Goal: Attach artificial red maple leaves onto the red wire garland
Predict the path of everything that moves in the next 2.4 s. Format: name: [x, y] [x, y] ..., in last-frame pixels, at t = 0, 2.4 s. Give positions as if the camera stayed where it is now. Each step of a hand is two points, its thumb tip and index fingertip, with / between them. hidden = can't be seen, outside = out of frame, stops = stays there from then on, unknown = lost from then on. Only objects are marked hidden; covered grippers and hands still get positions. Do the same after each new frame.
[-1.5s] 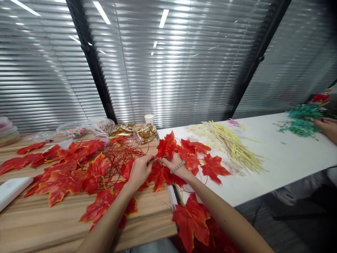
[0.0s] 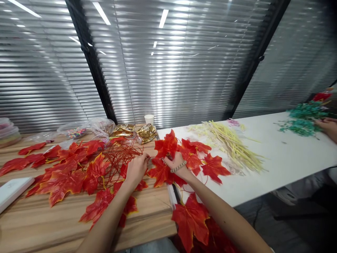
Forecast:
left hand: [148, 158]/[149, 159] [155, 161]/[152, 164]
right hand: [164, 157]/[170, 162] [163, 158]/[164, 152]

